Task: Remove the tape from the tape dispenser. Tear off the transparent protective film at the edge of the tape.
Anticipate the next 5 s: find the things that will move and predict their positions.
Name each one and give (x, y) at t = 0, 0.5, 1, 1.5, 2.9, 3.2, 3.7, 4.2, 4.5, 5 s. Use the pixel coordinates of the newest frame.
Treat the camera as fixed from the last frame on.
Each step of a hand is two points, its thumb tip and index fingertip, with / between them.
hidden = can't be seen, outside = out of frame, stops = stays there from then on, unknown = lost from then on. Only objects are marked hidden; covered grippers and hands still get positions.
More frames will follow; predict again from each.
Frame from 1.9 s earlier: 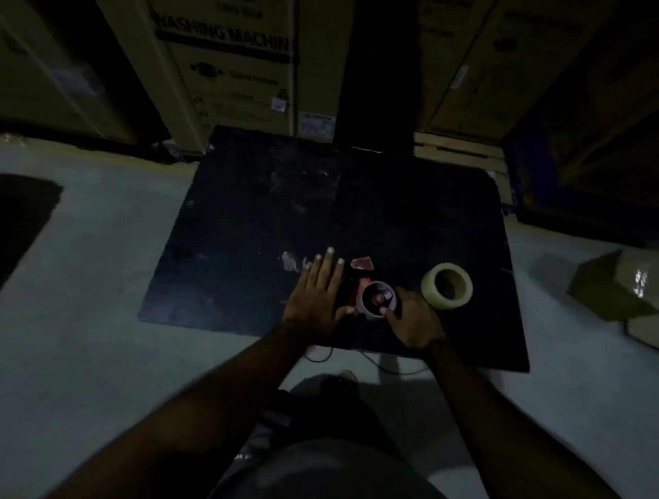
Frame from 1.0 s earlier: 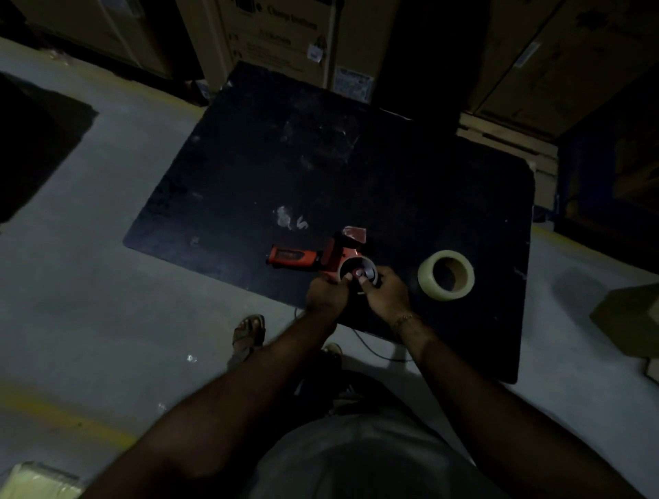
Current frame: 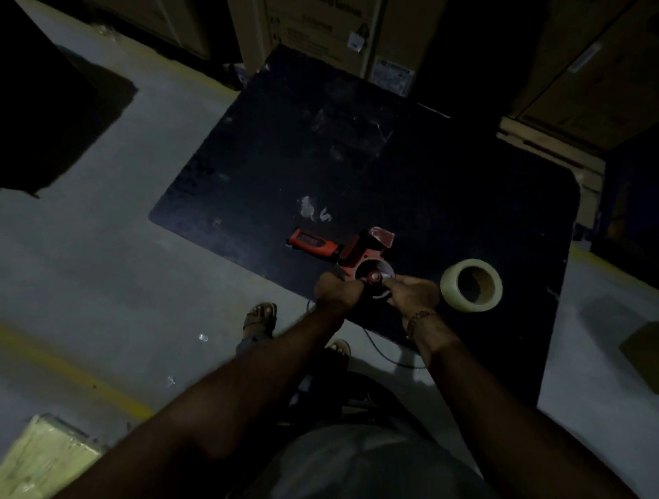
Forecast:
nearly empty cardboard tape core: (374, 278) (375, 277) (376, 277) (375, 277) (376, 257) (357, 211) (332, 185) (315, 163) stops
left hand: (366, 280)/(351, 291) (361, 282)/(359, 287) (371, 277)/(356, 283) (371, 276)/(350, 286) (374, 240)/(356, 262) (337, 181)/(332, 218) (278, 185)/(258, 156) (271, 170)/(254, 138) (309, 191)/(296, 159) (375, 232)/(356, 203)
right hand: (378, 278)/(383, 281) (378, 277)/(383, 278) (379, 279)/(388, 278) (379, 277)/(388, 279) (389, 247)/(389, 271) (370, 189)/(377, 234) (344, 181)/(343, 200) (339, 178)/(339, 190) (357, 184)/(358, 201) (451, 302)/(465, 299)

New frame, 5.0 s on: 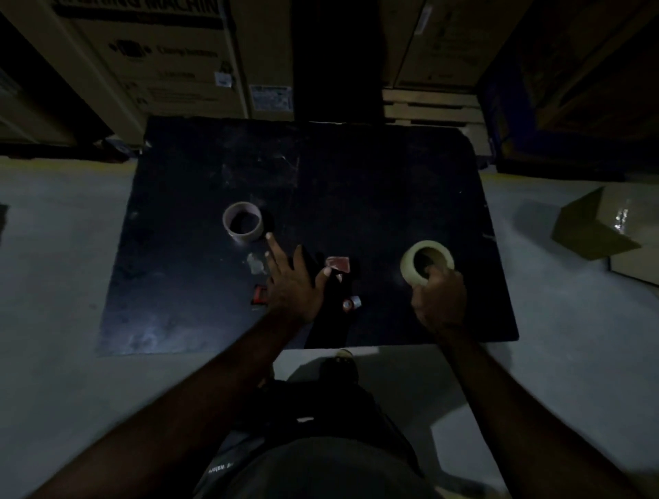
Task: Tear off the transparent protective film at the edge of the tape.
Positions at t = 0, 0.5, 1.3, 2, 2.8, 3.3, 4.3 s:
full roll of yellowish clear tape: (426, 264) (419, 260) (401, 203) (361, 150) (318, 152) (305, 132) (330, 167)
left hand: (328, 266)/(298, 245) (360, 252)/(365, 252) (403, 245)/(396, 221) (350, 181)/(343, 154) (325, 217)/(308, 139) (285, 130)/(291, 122) (313, 172)/(322, 154)
right hand: (418, 290)/(427, 282) (426, 265)/(428, 263) (422, 193)/(413, 206) (375, 163)/(378, 152) (313, 123)/(311, 131) (310, 134)/(309, 123) (342, 114)/(340, 120)

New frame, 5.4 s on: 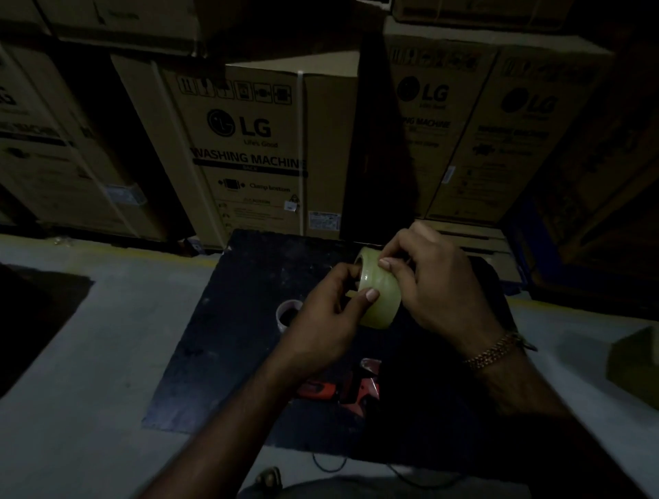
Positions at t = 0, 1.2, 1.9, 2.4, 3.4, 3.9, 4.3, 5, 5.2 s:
full roll of yellowish clear tape: (378, 288) (360, 297) (359, 293) (357, 262) (345, 258) (363, 275) (367, 290) (354, 298) (358, 299)
left hand: (372, 287)/(375, 275) (360, 291)/(356, 285) (358, 285)/(354, 282) (361, 279)/(354, 267) (377, 283)/(363, 278) (357, 273)/(357, 274) (384, 294)/(365, 280) (375, 309)/(365, 287) (372, 316)/(365, 284)
right hand: (384, 258)/(387, 260) (366, 274)/(362, 264) (374, 265)/(371, 268) (381, 251)/(382, 234) (382, 244)/(379, 259) (376, 239)/(379, 243) (375, 266)/(377, 257) (369, 285)/(366, 277) (373, 271)/(369, 276)

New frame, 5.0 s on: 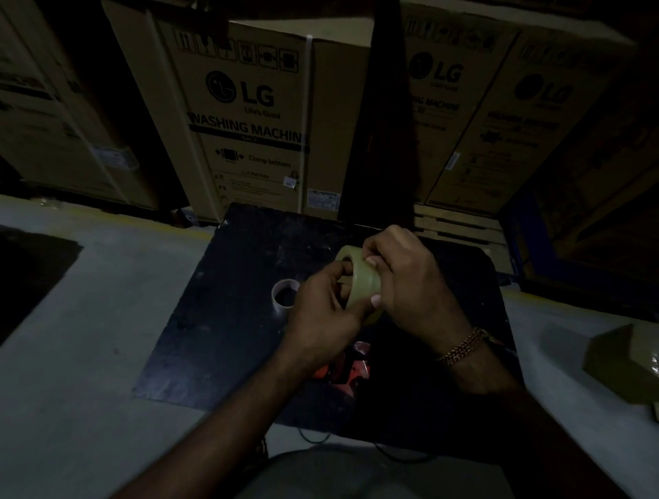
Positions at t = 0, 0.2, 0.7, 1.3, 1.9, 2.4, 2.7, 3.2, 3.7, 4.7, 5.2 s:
full roll of yellowish clear tape: (357, 284) (362, 285) (354, 288) (357, 302) (341, 306) (318, 302) (313, 294) (305, 289) (298, 281) (299, 275) (326, 278)
left hand: (378, 296)/(369, 273) (375, 304)/(369, 270) (370, 302)/(361, 269) (369, 329)/(362, 294) (336, 325)/(343, 301) (293, 263)/(303, 299) (282, 252)/(294, 297) (272, 245)/(287, 288) (258, 233)/(287, 258) (275, 237)/(301, 249) (286, 237)/(330, 256)
right hand: (374, 271)/(371, 263) (379, 258)/(374, 263) (366, 270)/(366, 261) (385, 242)/(383, 250) (376, 242)/(371, 254) (362, 250)/(355, 253) (357, 252)/(353, 254) (367, 238)/(361, 244) (363, 240)/(354, 240) (375, 239)/(370, 251) (360, 277)/(361, 263)

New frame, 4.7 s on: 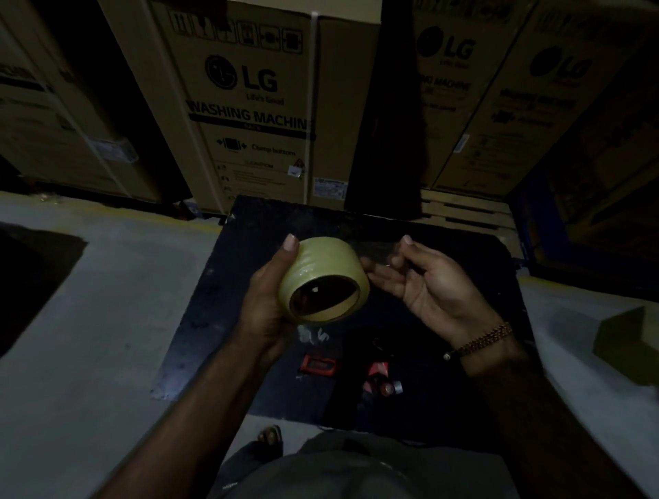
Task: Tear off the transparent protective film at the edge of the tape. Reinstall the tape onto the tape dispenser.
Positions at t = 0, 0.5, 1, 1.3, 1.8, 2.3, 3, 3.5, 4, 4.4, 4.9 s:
red and black tape dispenser: (349, 370) (349, 370) (349, 370) (349, 370) (349, 370) (349, 370) (349, 370) (359, 363) (376, 371) (380, 353) (379, 354)
full roll of yellowish clear tape: (323, 281) (349, 281) (402, 342) (397, 385) (385, 388) (386, 389) (385, 388) (384, 387) (409, 392) (421, 365) (423, 359)
left hand: (297, 242)/(323, 251) (306, 239)/(351, 256) (385, 338)/(382, 336) (392, 397)/(385, 388) (370, 395)/(372, 401) (372, 402)/(370, 399) (376, 402)/(374, 404) (366, 381)/(336, 351) (360, 379)/(347, 383) (374, 376)/(366, 364) (380, 376)/(370, 371)
right hand: (401, 238)/(397, 253) (389, 282)/(384, 264) (423, 341)/(426, 336) (412, 381)/(415, 379) (398, 383)/(404, 381) (398, 384)/(403, 381) (401, 384)/(402, 382) (394, 381)/(401, 376) (403, 363)/(409, 362) (426, 345)/(435, 343) (432, 339)/(431, 331)

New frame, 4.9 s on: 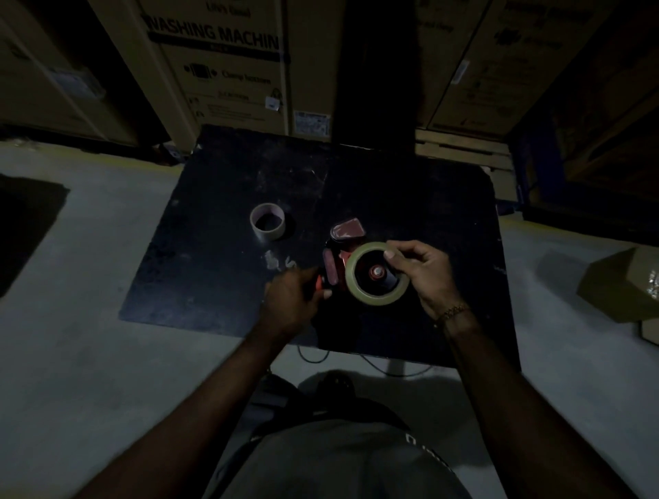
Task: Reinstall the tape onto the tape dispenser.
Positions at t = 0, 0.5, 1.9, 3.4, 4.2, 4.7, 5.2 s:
red and black tape dispenser: (333, 270) (341, 279) (345, 281) (354, 286) (364, 276) stops
full roll of yellowish clear tape: (377, 274) (386, 276) (389, 259) (404, 286) (404, 301) (402, 301) (398, 305)
left hand: (331, 289)/(323, 286) (340, 300)/(332, 295) (348, 303)/(338, 306) (350, 305)/(344, 286) (373, 241)/(341, 281) (350, 244)/(351, 248) (362, 250)/(343, 247)
right hand: (386, 254)/(387, 247) (414, 254)/(407, 251) (365, 288)/(399, 236) (380, 220)/(369, 219) (391, 236)/(382, 239) (396, 236)/(387, 239) (398, 239)/(384, 242)

